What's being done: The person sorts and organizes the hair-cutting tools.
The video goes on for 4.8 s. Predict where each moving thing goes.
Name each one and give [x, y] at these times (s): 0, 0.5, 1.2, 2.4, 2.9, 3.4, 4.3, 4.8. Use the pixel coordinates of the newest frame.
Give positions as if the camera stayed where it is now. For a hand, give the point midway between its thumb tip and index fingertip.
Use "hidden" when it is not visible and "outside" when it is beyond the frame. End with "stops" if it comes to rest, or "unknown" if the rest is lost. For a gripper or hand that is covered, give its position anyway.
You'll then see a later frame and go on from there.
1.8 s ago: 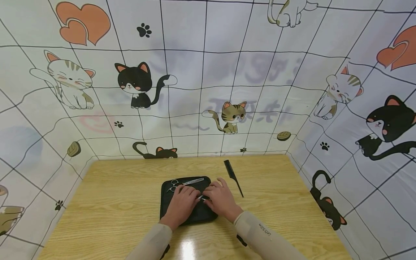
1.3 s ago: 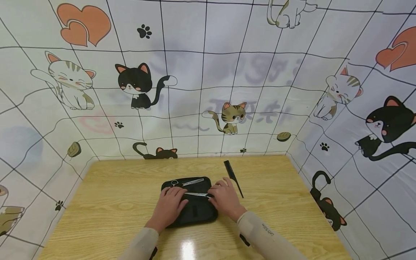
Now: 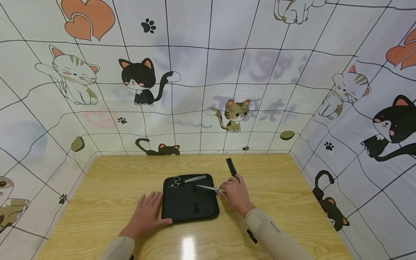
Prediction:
silver straight-blade scissors: [214, 189] [216, 189] [216, 189] [208, 188] [206, 187] [204, 187] [199, 188] [198, 189]
right hand: [222, 192] [225, 192] [224, 191] [216, 188] [214, 187] [212, 187] [206, 189] [206, 189]

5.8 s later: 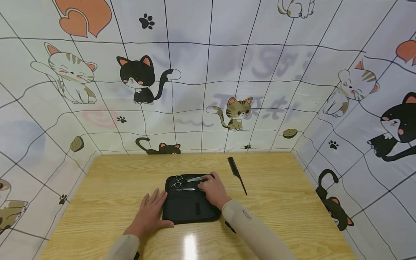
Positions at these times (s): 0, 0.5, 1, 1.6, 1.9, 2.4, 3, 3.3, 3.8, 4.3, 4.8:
right hand: [203, 189] [203, 187] [202, 188] [201, 188] [204, 187] [213, 183] [227, 182] [232, 182] [240, 181] stops

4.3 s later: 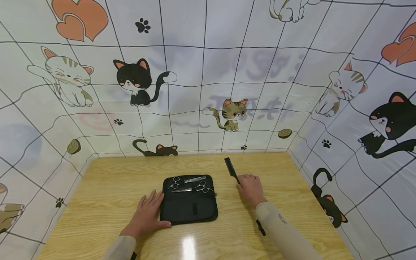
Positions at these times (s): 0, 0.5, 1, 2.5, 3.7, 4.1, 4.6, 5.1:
black tail comb: [234, 174] [234, 174] [234, 174] [232, 176] [231, 177] [222, 174] [212, 180] [199, 186]
left hand: [170, 210] [167, 207] [162, 203] unknown
right hand: [239, 182] [239, 181] [240, 181] [244, 182] [243, 184] [237, 179] [228, 180] [218, 184]

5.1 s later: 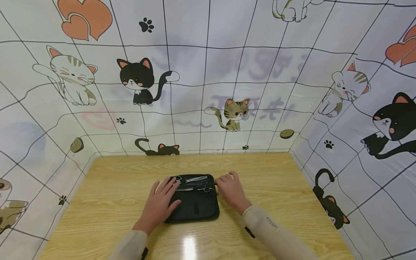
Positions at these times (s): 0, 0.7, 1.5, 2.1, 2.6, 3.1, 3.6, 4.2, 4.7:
black tail comb: [200, 185] [194, 188] [194, 190] [193, 191] [190, 193] [183, 197] [176, 200] [171, 203] [170, 206]
left hand: [182, 192] [192, 194] [194, 195] [192, 197] [186, 198] [177, 198] [168, 201] [165, 204] [165, 207]
right hand: [220, 184] [209, 188] [207, 191] [206, 193] [212, 191] [217, 190] [217, 193] [217, 198] [215, 202]

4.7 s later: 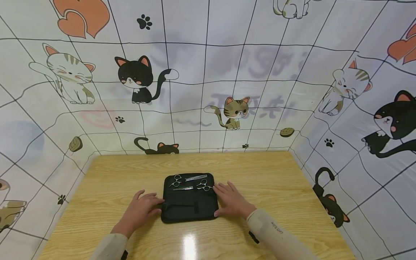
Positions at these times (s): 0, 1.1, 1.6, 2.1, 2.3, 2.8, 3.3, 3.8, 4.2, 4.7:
black tail comb: [170, 206] [174, 207] [176, 208] [177, 208] [178, 207] [181, 207] [186, 208] stops
left hand: [165, 207] [169, 209] [171, 209] [172, 209] [173, 209] [177, 209] [183, 209] [172, 209] stops

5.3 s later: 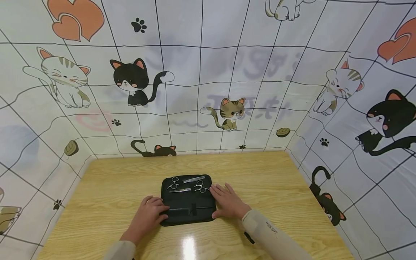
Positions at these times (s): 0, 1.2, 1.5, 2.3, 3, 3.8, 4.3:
left hand: [171, 213] [169, 209] [167, 203] [162, 191] stops

